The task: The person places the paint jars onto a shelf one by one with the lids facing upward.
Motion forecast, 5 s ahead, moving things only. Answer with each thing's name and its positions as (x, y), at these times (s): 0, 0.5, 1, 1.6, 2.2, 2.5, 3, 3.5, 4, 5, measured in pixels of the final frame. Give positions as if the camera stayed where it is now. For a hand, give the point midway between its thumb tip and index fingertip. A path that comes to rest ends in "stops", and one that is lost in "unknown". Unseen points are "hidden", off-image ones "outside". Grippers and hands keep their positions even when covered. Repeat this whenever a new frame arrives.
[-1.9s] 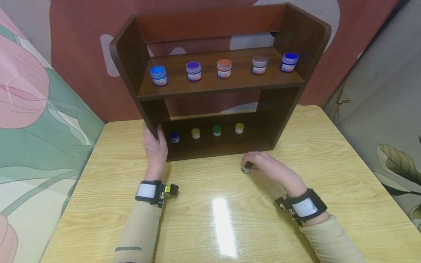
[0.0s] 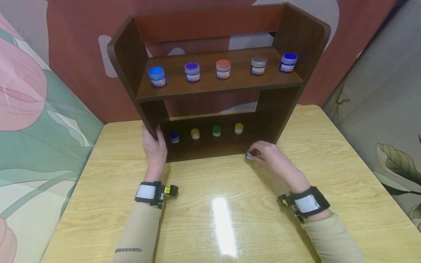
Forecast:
small paint jar with dark brown lid: (251, 155) (254, 148) (257, 140) (256, 132) (254, 127) (254, 127) hidden hidden hidden hidden
right hand: (253, 155) (255, 148) (258, 141) (259, 133) (258, 127) stops

